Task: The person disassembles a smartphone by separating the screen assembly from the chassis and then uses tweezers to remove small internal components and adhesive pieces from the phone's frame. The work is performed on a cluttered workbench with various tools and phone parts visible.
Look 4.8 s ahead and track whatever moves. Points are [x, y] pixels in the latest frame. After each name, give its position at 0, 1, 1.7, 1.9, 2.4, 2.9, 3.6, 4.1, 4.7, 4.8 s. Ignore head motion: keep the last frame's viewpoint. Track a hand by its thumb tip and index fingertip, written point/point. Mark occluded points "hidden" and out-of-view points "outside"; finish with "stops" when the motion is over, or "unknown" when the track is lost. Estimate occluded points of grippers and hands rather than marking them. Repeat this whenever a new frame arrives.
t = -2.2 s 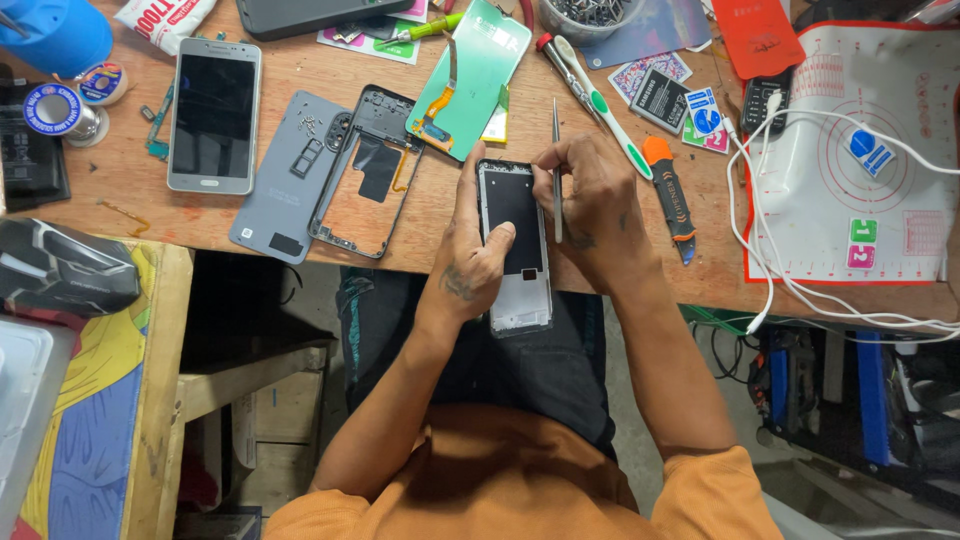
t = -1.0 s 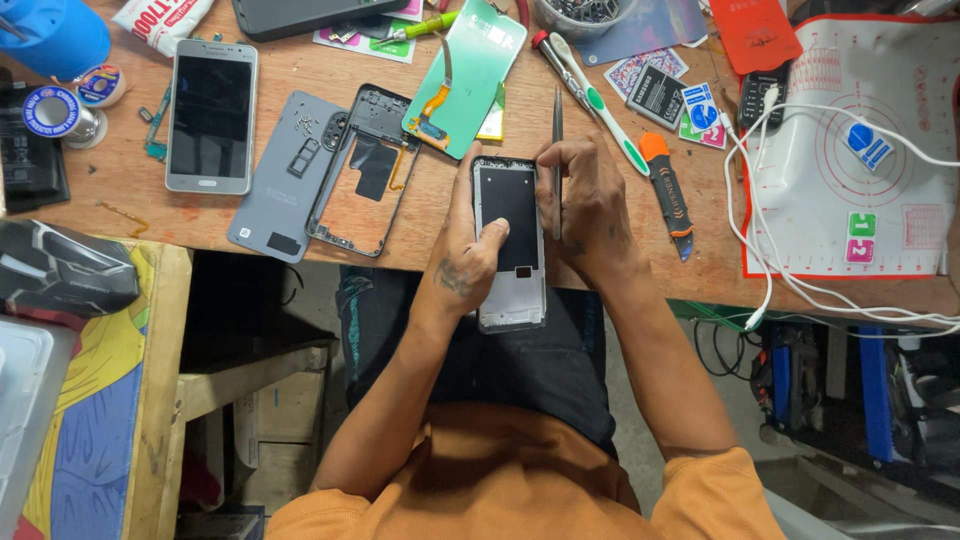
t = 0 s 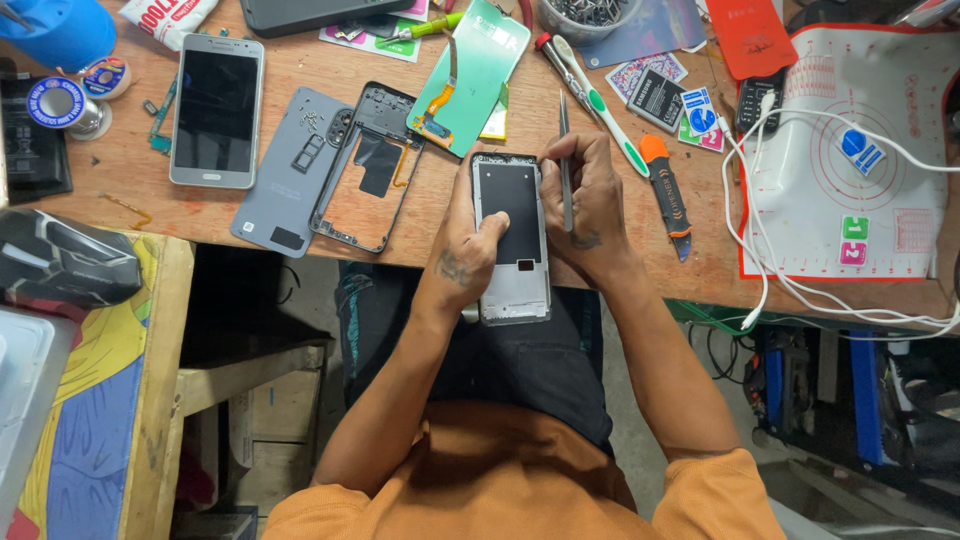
metal tweezers: [566, 162] [585, 162] [623, 188] [579, 175] [560, 172] [547, 171] [557, 177] [566, 185] [582, 207] [583, 200]
left hand: [499, 217]/[480, 144] [494, 216]/[476, 143] [494, 213]/[467, 142] [498, 214]/[465, 133] [498, 216]/[461, 131] [501, 221]/[467, 131] [501, 218]/[463, 134] stops
right hand: [548, 163]/[557, 154] [557, 165]/[576, 152] [593, 181]/[603, 170] [555, 160]/[561, 156] [533, 158]/[544, 153] [536, 159]/[550, 161] [542, 166]/[551, 168] [544, 168]/[554, 171] [561, 187]/[565, 189] [564, 184]/[564, 180]

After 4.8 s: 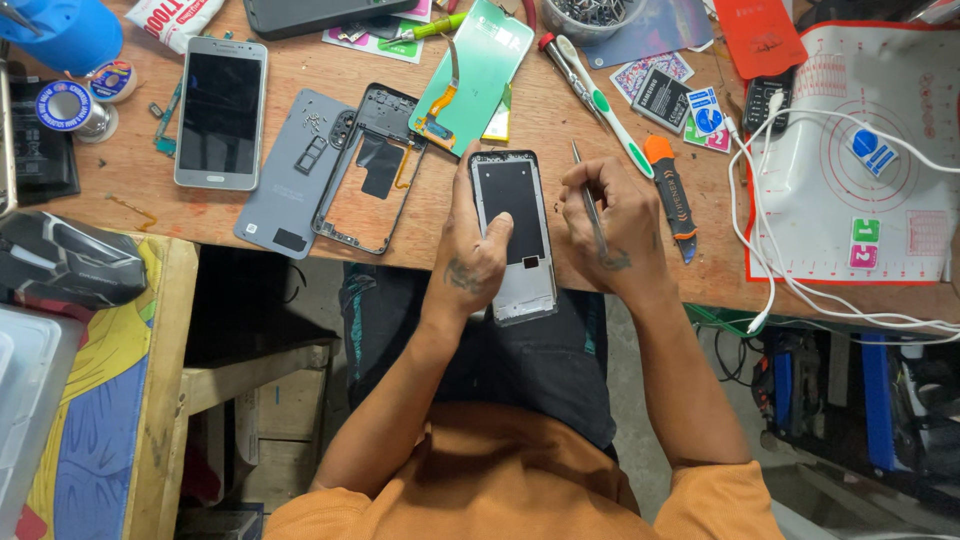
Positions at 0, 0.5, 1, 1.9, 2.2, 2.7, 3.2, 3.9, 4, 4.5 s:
smartphone chassis with black and silver plate: [513, 237] [513, 239] [510, 246] [502, 253] [514, 245] [513, 240] stops
metal tweezers: [590, 204] [581, 187] [606, 174] [591, 177] [603, 168] [609, 181] [585, 183] [577, 247] stops
left hand: [501, 217]/[470, 143] [501, 220]/[483, 147] [497, 223]/[507, 162] [490, 231]/[506, 159] [502, 221]/[498, 151] [501, 220]/[487, 148] [504, 225]/[474, 143] [493, 218]/[467, 152] stops
right hand: [570, 188]/[570, 183] [543, 181]/[549, 172] [553, 150]/[548, 166] [552, 178]/[550, 170] [571, 151]/[559, 157] [582, 170]/[579, 176] [555, 164]/[553, 155] [566, 225]/[559, 216] stops

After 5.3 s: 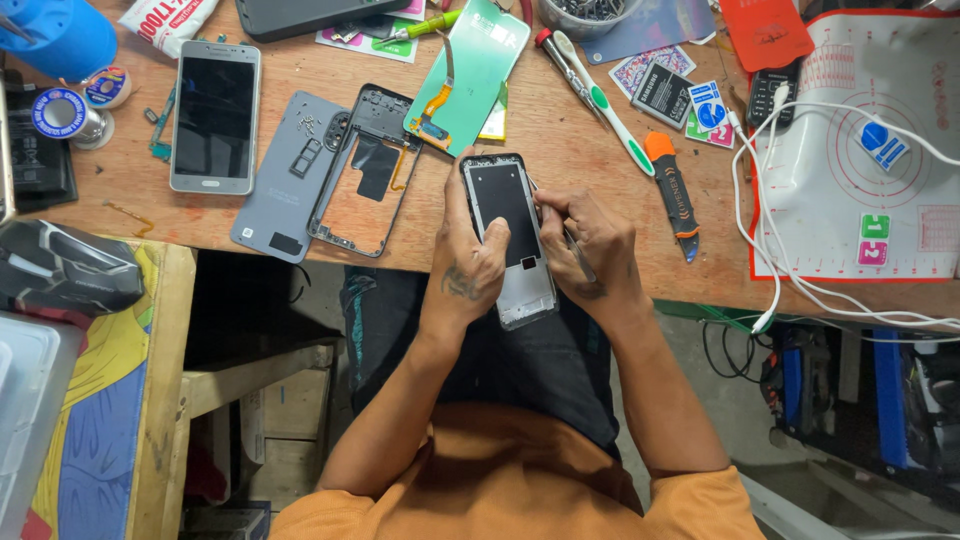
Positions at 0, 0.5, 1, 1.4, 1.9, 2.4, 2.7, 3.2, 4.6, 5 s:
metal tweezers: [562, 233] [554, 237] [556, 255] [550, 234] [581, 218] [561, 169] [541, 159] [522, 166] [551, 162] [558, 160]
left hand: [495, 221]/[465, 149] [492, 220]/[466, 154] [492, 221]/[466, 153] [495, 221]/[467, 153] [491, 223]/[489, 165] [499, 228]/[505, 171] [501, 231]/[502, 165] [504, 234]/[497, 168] [504, 234]/[506, 172] [502, 232]/[506, 173]
right hand: [549, 207]/[544, 194] [539, 214]/[535, 195] [543, 241]/[538, 219] [533, 212]/[529, 191] [551, 210]/[551, 187] [528, 175]/[530, 158] [507, 171]/[511, 155] [513, 176]/[505, 166] [523, 171]/[526, 163] [527, 173]/[533, 164]

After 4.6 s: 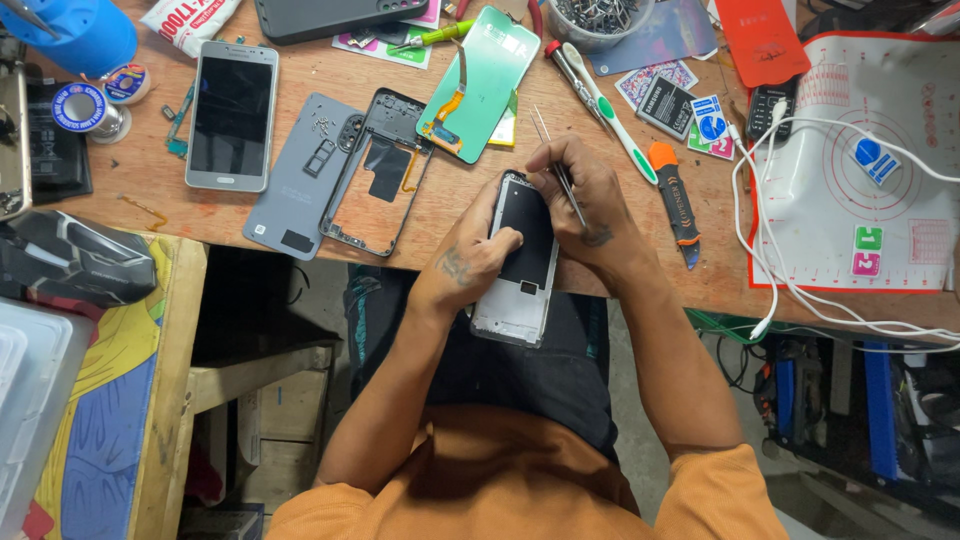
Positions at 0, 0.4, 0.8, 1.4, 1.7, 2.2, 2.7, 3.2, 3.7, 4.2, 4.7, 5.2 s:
metal tweezers: [561, 168] [568, 167] [583, 178] [571, 166] [551, 175] [554, 175] [537, 175] [561, 181] [576, 187] [606, 164] [612, 169] [626, 199]
left hand: [513, 236]/[516, 177] [511, 234]/[516, 177] [512, 233]/[519, 178] [515, 237]/[529, 177] [516, 238]/[521, 170] [516, 245]/[523, 173] [517, 243]/[523, 190] [519, 244]/[529, 188] [516, 239]/[526, 195] [517, 238]/[539, 206] [517, 241]/[541, 197] [450, 186]/[517, 167]
right hand: [533, 176]/[537, 169] [537, 178]/[544, 170] [549, 189]/[557, 179] [543, 172]/[549, 160] [527, 180]/[531, 168] [527, 184]/[530, 166] [526, 186]/[520, 179] [537, 186]/[536, 174] [547, 195]/[550, 183] [591, 150]/[579, 146] [582, 172]/[589, 164] [592, 200]/[597, 187]

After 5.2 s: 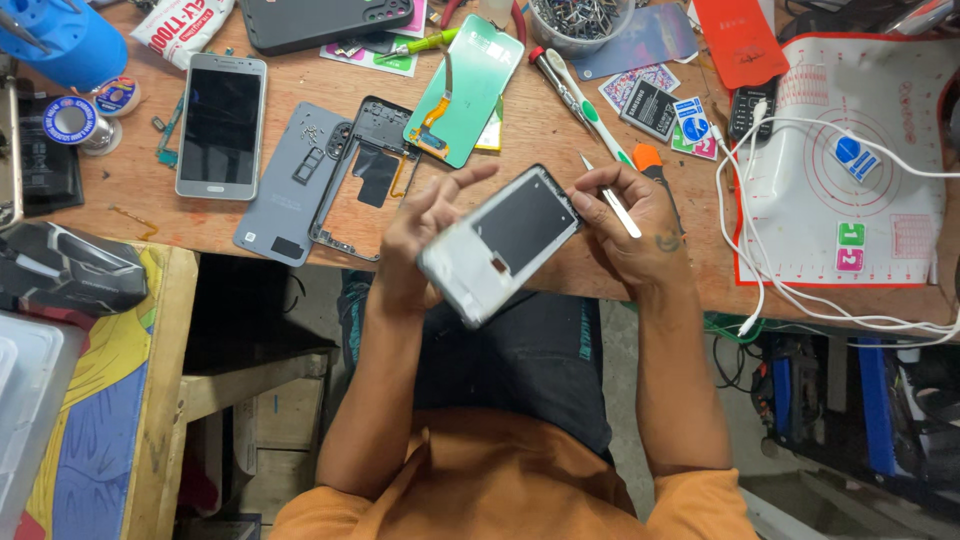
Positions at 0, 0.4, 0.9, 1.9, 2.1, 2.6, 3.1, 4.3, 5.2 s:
smartphone chassis with black and silver plate: [501, 245] [471, 183] [452, 169] [455, 179] [458, 177] [453, 173] [458, 171] [461, 169] [447, 168]
metal tweezers: [610, 197] [596, 210] [572, 224] [552, 195] [548, 196] [545, 198] [566, 200] [550, 246] [542, 253]
left hand: [435, 188]/[500, 167] [527, 247]/[515, 199] [505, 223]/[507, 169] [501, 218]/[509, 203] [502, 216]/[511, 198] [493, 212]/[500, 202] [497, 213]/[502, 202] [498, 205]/[496, 196] [494, 219]/[493, 207]
right hand: [577, 198]/[582, 186] [565, 206]/[576, 193] [539, 225]/[547, 210] [527, 196]/[535, 189] [527, 199]/[535, 191] [530, 201]/[532, 193] [537, 203]/[547, 196] [532, 225]/[542, 222] [527, 239]/[531, 230]

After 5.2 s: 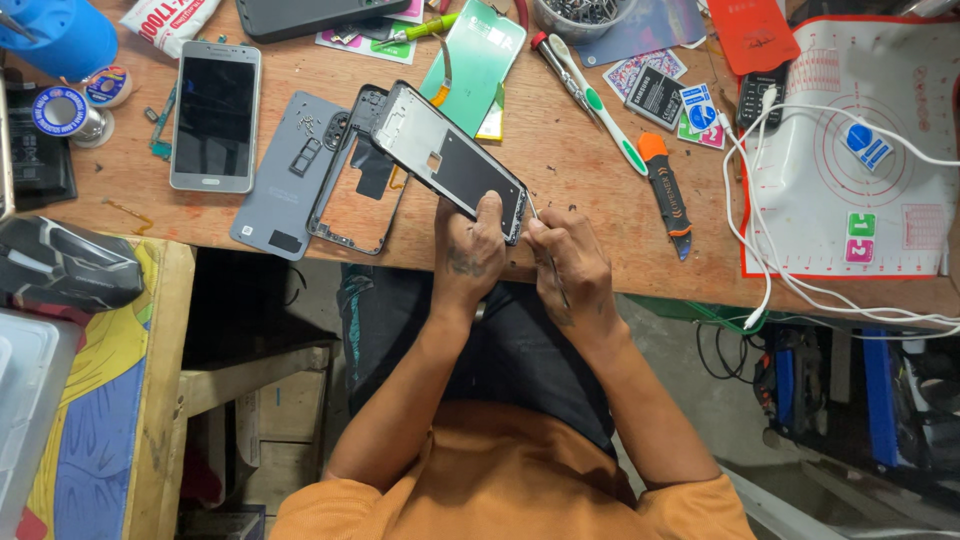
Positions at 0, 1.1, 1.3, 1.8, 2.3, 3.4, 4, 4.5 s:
smartphone chassis with black and silver plate: [450, 162] [454, 170] [457, 169] [463, 171] stops
metal tweezers: [547, 251] [580, 245] [590, 240] [584, 227] [571, 226] [574, 226] [624, 221] [588, 224]
left hand: [498, 215]/[497, 203] [486, 201]/[497, 212] [485, 204]/[500, 194] [491, 204]/[499, 158] [498, 208]/[519, 189] [500, 203]/[511, 204] [498, 204]/[509, 212] [500, 205]/[517, 198]
right hand: [531, 236]/[536, 227] [560, 233]/[567, 225] [565, 225]/[572, 215] [534, 225]/[550, 222] [543, 217]/[558, 218] [542, 222]/[558, 228] [604, 200]/[608, 226] [542, 219]/[558, 213]

